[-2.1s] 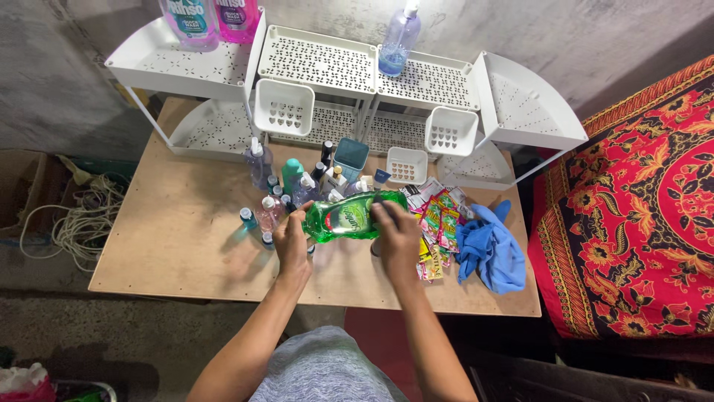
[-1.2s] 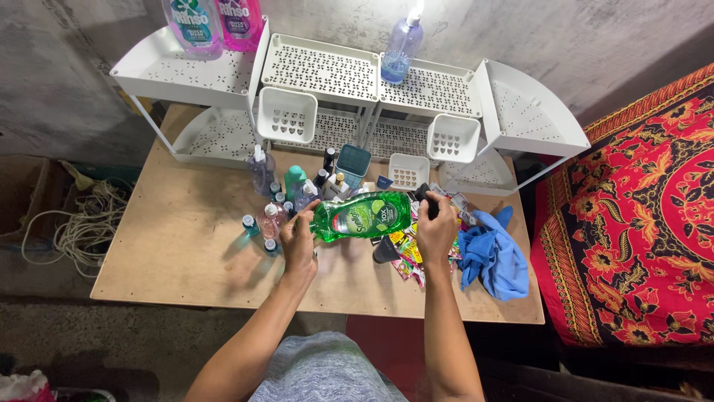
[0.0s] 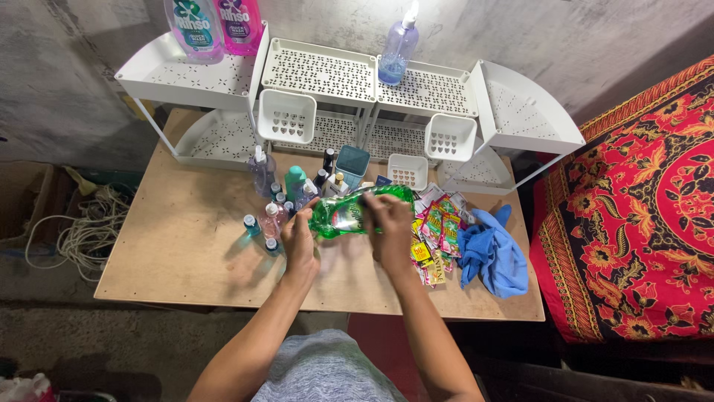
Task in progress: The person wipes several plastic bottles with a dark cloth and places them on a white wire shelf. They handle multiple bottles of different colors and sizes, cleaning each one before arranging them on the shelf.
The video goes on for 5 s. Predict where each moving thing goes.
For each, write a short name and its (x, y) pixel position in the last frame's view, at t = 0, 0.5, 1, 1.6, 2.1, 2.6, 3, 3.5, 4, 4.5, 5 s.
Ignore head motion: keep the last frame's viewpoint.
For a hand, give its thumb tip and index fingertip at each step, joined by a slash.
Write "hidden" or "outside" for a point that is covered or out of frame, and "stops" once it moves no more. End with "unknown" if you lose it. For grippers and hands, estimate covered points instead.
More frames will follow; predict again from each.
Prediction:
small black cleaning brush: (367, 205) (338, 214) (418, 194) (400, 194) (337, 218) (378, 205) (404, 210) (321, 216) (400, 197) (412, 196) (340, 218)
left hand: (308, 209)/(318, 199) (308, 214)/(318, 205) (308, 213)/(317, 201) (304, 213)/(310, 200) (307, 211)/(313, 207) (304, 212)/(310, 209) (301, 212)/(307, 207) (302, 207)/(308, 206) (301, 211)/(307, 209) (303, 212)/(309, 205) (306, 215)/(313, 204)
right hand: (366, 212)/(368, 193) (352, 235)/(338, 209) (420, 193)/(418, 177) (402, 204)/(400, 181) (348, 243)/(338, 220) (381, 230)/(382, 203) (403, 220)/(406, 197) (340, 247)/(323, 225) (401, 215)/(405, 189) (412, 200)/(417, 186) (353, 229)/(345, 209)

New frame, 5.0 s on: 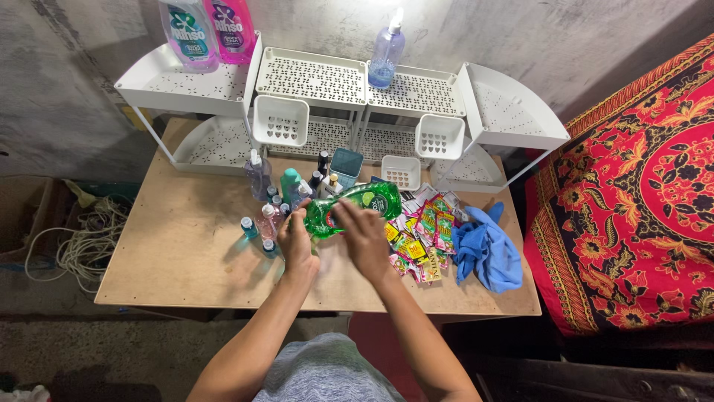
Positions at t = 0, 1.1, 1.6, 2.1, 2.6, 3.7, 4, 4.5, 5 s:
small black cleaning brush: (335, 212) (398, 186) (395, 193) (324, 206) (366, 193) (374, 195) (374, 188) (408, 198) (351, 216)
right hand: (348, 224)/(339, 203) (401, 200)/(401, 177) (394, 195)/(397, 180) (334, 225)/(326, 202) (368, 210)/(370, 185) (376, 213)/(377, 188) (379, 217)/(377, 189) (410, 207)/(415, 187) (359, 234)/(346, 211)

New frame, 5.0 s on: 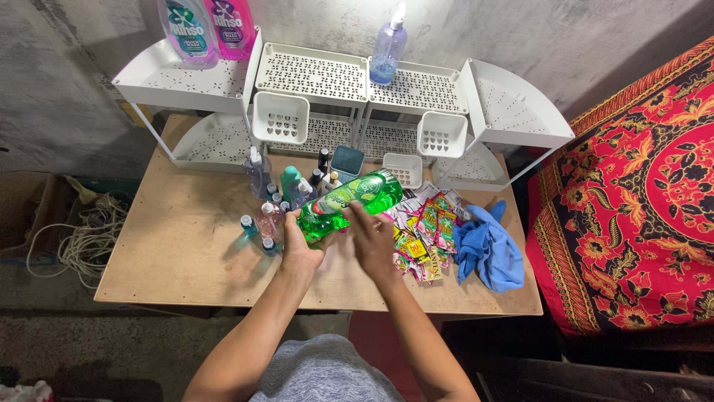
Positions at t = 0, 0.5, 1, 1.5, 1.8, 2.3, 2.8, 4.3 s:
small black cleaning brush: (351, 213) (355, 209) (412, 195) (352, 211) (396, 191) (381, 205) (309, 218) (406, 198)
left hand: (297, 209)/(312, 205) (300, 213)/(316, 208) (295, 212)/(310, 209) (293, 209)/(304, 204) (291, 211)/(299, 200) (295, 210)/(302, 197) (303, 208)/(309, 194) (311, 217)/(321, 194)
right hand: (360, 231)/(346, 208) (356, 229)/(350, 205) (412, 205)/(414, 182) (358, 227)/(352, 203) (401, 206)/(402, 181) (381, 213)/(384, 193) (327, 242)/(314, 221) (411, 203)/(393, 202)

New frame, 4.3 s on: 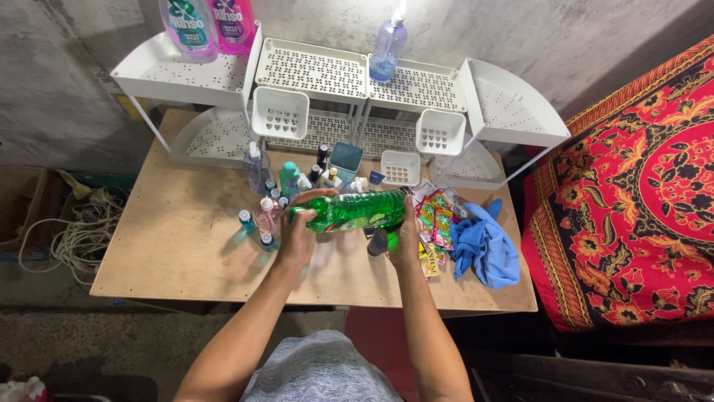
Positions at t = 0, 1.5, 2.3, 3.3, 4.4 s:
small black cleaning brush: (407, 195) (387, 192) (404, 189) (393, 192) (391, 199)
left hand: (314, 212)/(324, 189) (331, 219)/(340, 227) (330, 215)/(339, 222) (333, 218)/(341, 219) (336, 227)/(339, 206)
right hand: (412, 201)/(394, 200) (390, 211)/(389, 191) (405, 200)/(404, 179) (402, 213)/(398, 193) (401, 215)/(389, 193)

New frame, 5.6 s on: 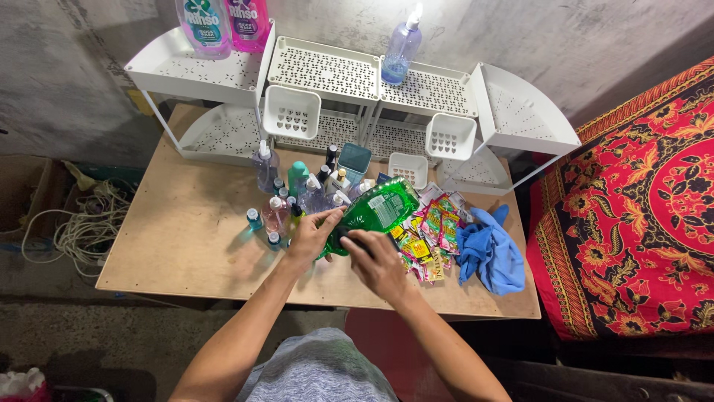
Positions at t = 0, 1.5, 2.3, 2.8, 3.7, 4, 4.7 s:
small black cleaning brush: (344, 239) (380, 204) (399, 196) (351, 214) (401, 192) (390, 194) (415, 182)
right hand: (357, 253)/(348, 236) (386, 219)/(380, 201) (401, 214)/(399, 189) (370, 231)/(356, 210) (406, 212)/(401, 184) (396, 215)/(393, 188) (416, 195)/(419, 172)

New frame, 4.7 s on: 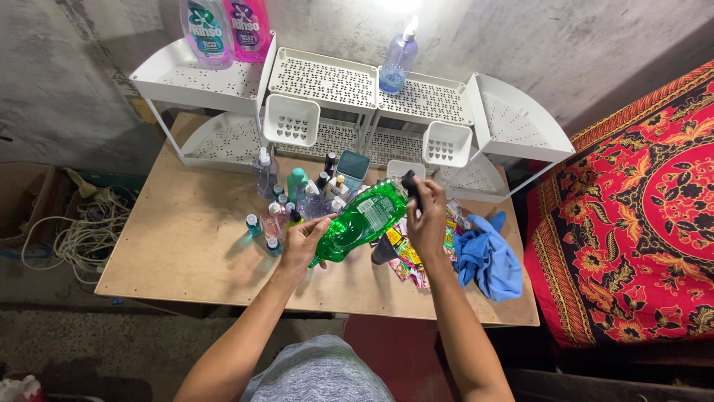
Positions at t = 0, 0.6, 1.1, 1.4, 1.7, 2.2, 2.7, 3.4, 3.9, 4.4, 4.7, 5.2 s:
green dish soap bottle: (363, 220) (365, 225) (349, 220) (339, 236) (344, 233) (355, 212) (330, 179) (178, 23) (160, 30) (169, 36) (163, 32) (145, 23)
small black cleaning brush: (412, 186) (426, 186) (384, 237) (358, 261) (354, 257) (354, 257) (354, 257) hidden hidden hidden hidden hidden
left hand: (327, 221)/(337, 218) (327, 225)/(338, 222) (308, 226)/(321, 223) (300, 245)/(313, 243) (308, 240)/(321, 246) (322, 211)/(337, 215) (282, 178)/(297, 172) (161, 43)/(159, 29) (167, 61)/(148, 48) (173, 65)/(149, 43) (169, 64)/(145, 43) (179, 92)/(149, 65)
right hand: (413, 200)/(415, 177) (431, 201)/(426, 178) (382, 241)/(387, 226) (358, 257)/(365, 240) (359, 246)/(379, 222) (363, 229)/(364, 201) (335, 199)/(347, 166) (200, 61)/(213, 33) (179, 56)/(184, 31) (202, 75)/(206, 57) (202, 84)/(201, 57) (228, 91)/(227, 66)

